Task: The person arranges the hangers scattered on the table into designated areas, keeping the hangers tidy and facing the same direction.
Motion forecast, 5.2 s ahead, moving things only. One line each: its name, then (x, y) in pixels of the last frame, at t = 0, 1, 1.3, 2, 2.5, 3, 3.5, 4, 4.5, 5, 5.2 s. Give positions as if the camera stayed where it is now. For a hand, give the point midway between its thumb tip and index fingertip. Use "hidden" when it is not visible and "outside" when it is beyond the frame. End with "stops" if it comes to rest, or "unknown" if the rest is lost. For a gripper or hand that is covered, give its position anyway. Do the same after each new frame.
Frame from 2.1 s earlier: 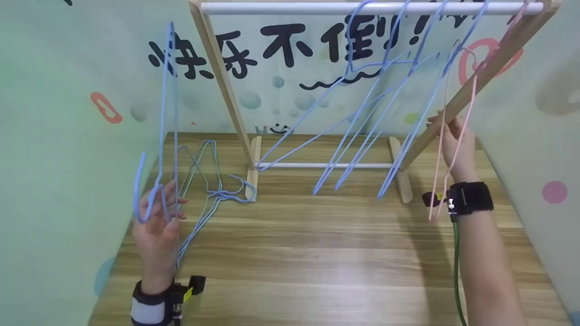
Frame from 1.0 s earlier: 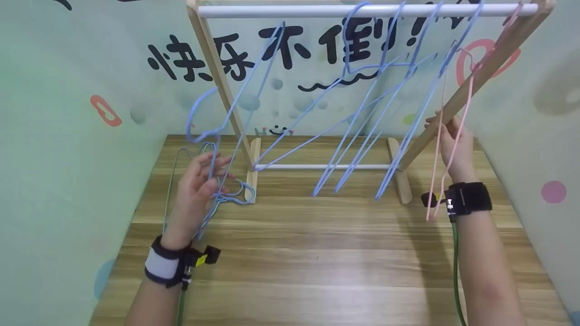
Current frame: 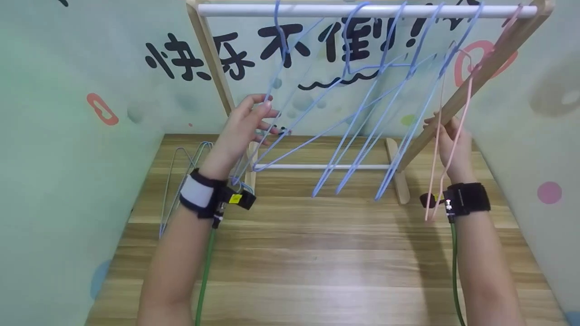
blue wire hanger: (285, 89) (308, 98) (308, 98) (311, 101) (311, 100) (306, 100) stops
left hand: (270, 96) (290, 103) (290, 104) (288, 105) (282, 110) (265, 117) (241, 136) (207, 166) (189, 197) (188, 209) (187, 208)

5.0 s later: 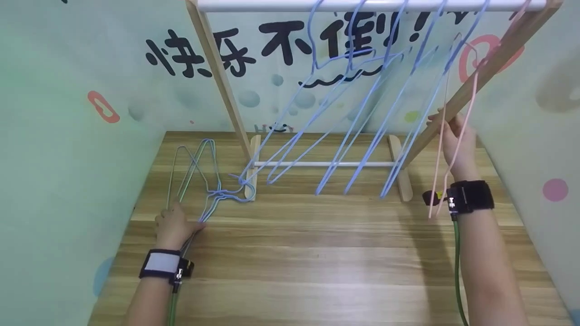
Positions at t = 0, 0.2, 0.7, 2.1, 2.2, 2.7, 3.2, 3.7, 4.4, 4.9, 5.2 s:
blue wire hanger: (185, 192) (183, 193) (179, 194) (155, 159) (151, 150) (145, 165) (182, 160) (209, 125) (255, 94) (272, 83) (277, 94)
left hand: (190, 206) (189, 206) (179, 203) (159, 177) (156, 178) (153, 189) (172, 183) (193, 147) (239, 103) (258, 93) (263, 100)

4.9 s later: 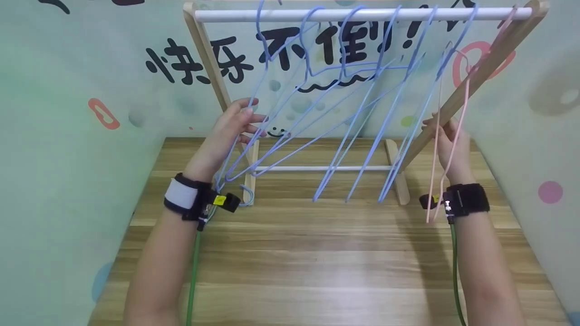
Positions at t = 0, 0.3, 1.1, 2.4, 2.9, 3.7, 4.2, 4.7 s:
blue wire hanger: (268, 89) (273, 99) stops
left hand: (255, 99) (260, 106) (259, 110) (232, 145) (205, 161) (185, 205) (184, 222) (179, 221)

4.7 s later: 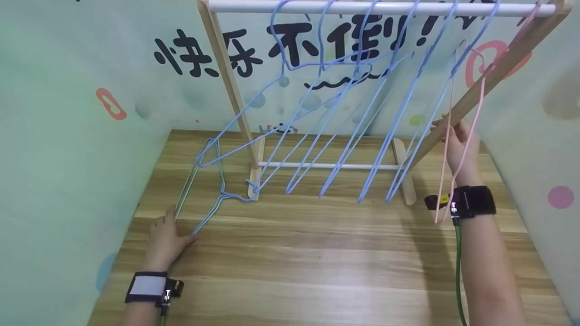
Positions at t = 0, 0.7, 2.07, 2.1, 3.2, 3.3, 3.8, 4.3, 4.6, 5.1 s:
blue wire hanger: (200, 195) (195, 191) (146, 163) (141, 162) (158, 146) (166, 144) (191, 116) (222, 91) (239, 86) (252, 90)
left hand: (183, 214) (173, 212) (134, 204) (132, 203) (143, 205) (146, 201) (170, 168) (197, 137) (211, 129) (231, 127)

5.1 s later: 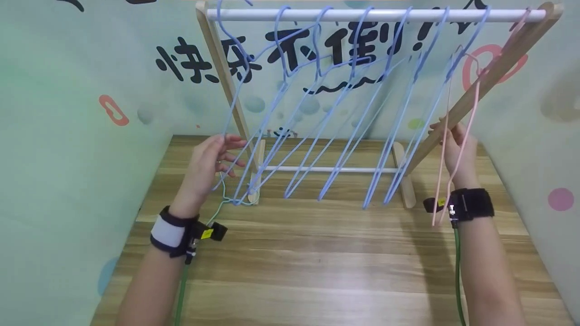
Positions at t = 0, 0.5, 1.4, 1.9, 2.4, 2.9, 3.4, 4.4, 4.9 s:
blue wire hanger: (252, 95) (263, 101) (266, 103) (261, 104) (254, 100) stops
left hand: (231, 132) (242, 137) (243, 140) (226, 143) (194, 160) (189, 185) (196, 219) (187, 220) (186, 224)

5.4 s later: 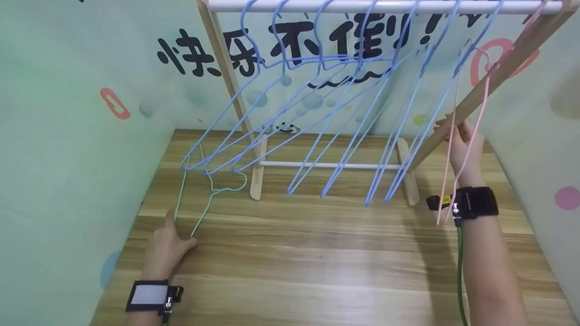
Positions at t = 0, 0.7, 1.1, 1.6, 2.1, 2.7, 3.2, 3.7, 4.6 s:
mint green wire hanger: (194, 193) (176, 188) (174, 190) (142, 166) (127, 155) (160, 141) (163, 120) (191, 105) (235, 80)
left hand: (180, 219) (163, 214) (149, 225) (127, 204) (123, 196) (135, 192) (125, 168) (146, 147) (184, 104)

